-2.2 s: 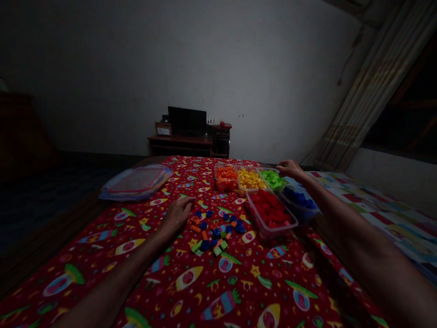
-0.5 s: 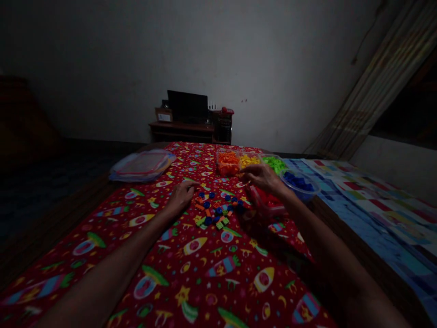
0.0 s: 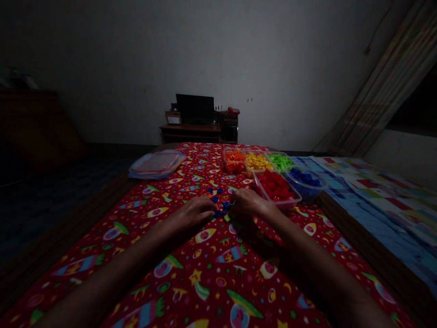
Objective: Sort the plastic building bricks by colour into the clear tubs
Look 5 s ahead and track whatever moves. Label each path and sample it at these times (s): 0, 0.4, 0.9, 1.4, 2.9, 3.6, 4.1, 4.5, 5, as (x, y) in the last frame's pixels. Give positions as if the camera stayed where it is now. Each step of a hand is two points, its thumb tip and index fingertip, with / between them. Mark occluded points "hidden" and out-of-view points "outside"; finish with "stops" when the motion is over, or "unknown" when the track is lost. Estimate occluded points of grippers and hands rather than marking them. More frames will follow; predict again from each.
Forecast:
bunch of orange bricks: hidden hidden hidden (203, 197) (211, 197) (212, 199) (216, 166) hidden hidden
left hand: (213, 211)/(216, 211) (208, 202)/(213, 201) (210, 202)/(213, 197) (207, 200)/(206, 197) (220, 194)/(218, 197) (223, 202)/(224, 201) (227, 169)/(223, 170) (241, 148)/(237, 149) (232, 156)/(233, 155)
right hand: (235, 206)/(233, 207) (229, 197)/(228, 198) (223, 204)/(220, 203) (221, 202)/(218, 201) (222, 198)/(210, 186) (224, 204)/(214, 183) (234, 189)/(224, 177) (231, 192)/(221, 181) (227, 194)/(219, 184)

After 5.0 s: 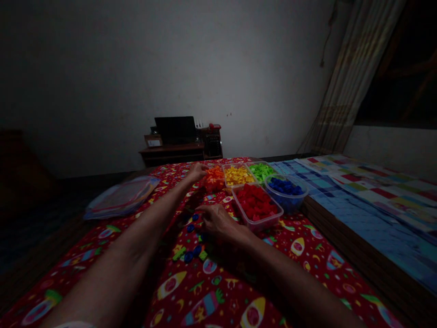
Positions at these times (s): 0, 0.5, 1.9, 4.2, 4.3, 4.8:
left hand: (209, 174)/(211, 173) (205, 175)/(209, 176) (206, 245)/(207, 247) (214, 168)/(215, 161) (212, 166)/(211, 158) (187, 207)/(193, 204)
right hand: (203, 221)/(193, 211) (211, 221)/(198, 212) (225, 221)/(221, 219) (212, 224)/(202, 211) (211, 221)/(202, 211) (224, 215)/(220, 217)

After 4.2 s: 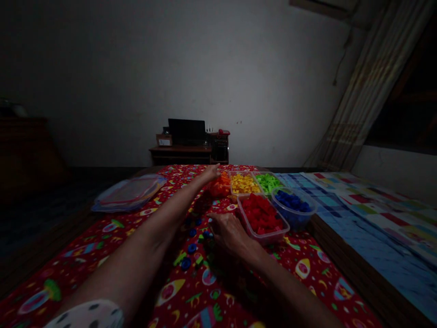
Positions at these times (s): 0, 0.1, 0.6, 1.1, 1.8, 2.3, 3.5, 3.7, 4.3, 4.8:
bunch of blue bricks: (195, 228) (195, 228) (195, 228) (195, 228) (194, 225) hidden (188, 224) (196, 234) (198, 234) (207, 229)
left hand: (221, 173)/(222, 167) (219, 171)/(219, 164) (191, 210)/(197, 207) (189, 229)/(197, 225) (193, 227)/(197, 223) (198, 226)/(203, 225) (197, 226)/(200, 219) (196, 234)/(206, 219) (197, 243)/(194, 205) (201, 241)/(202, 206)
right hand: (215, 231)/(206, 217) (215, 228)/(206, 216) (228, 223)/(224, 224) (234, 232)/(228, 232) (228, 231)/(224, 228) (222, 234)/(218, 238) (199, 226)/(200, 226) (195, 222)/(198, 226) (188, 242)/(189, 228) (193, 237)/(195, 233)

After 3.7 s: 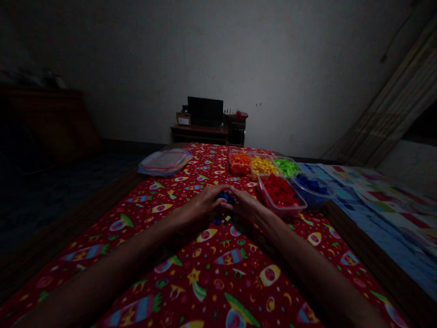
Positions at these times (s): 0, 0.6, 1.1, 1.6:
bunch of blue bricks: (226, 197) (229, 197) (237, 193) (287, 167)
left hand: (223, 199)/(231, 189) (224, 205)/(223, 175) (228, 205)/(229, 177) (223, 206)/(224, 205)
right hand: (225, 188)/(226, 193) (220, 202)/(219, 194) (224, 199)/(224, 197) (276, 169)/(278, 167)

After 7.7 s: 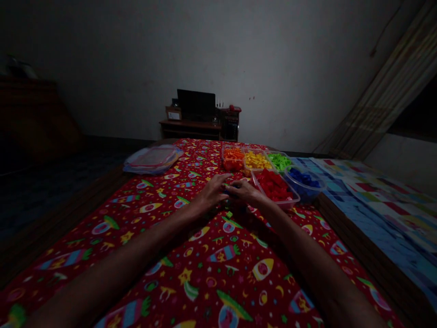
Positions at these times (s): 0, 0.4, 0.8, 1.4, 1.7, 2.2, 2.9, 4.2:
bunch of blue bricks: (234, 186) (233, 189) (262, 179) (304, 165) hidden hidden hidden hidden
bunch of green bricks: (219, 208) (219, 208) (219, 208) (219, 208) (219, 208) (219, 208) (219, 208) (221, 194)
left hand: (226, 196)/(232, 177) (228, 199)/(235, 180) (210, 187)/(213, 185) (206, 188)/(210, 189) (205, 188)/(210, 189) (206, 188)/(210, 188) (207, 196)/(209, 197) (219, 193)/(222, 190)
right hand: (226, 188)/(229, 194) (227, 195)/(228, 197) (244, 210)/(242, 207) (298, 171)/(297, 168) (302, 165)/(298, 164) (311, 173)/(300, 174) (239, 194)/(241, 199) unknown

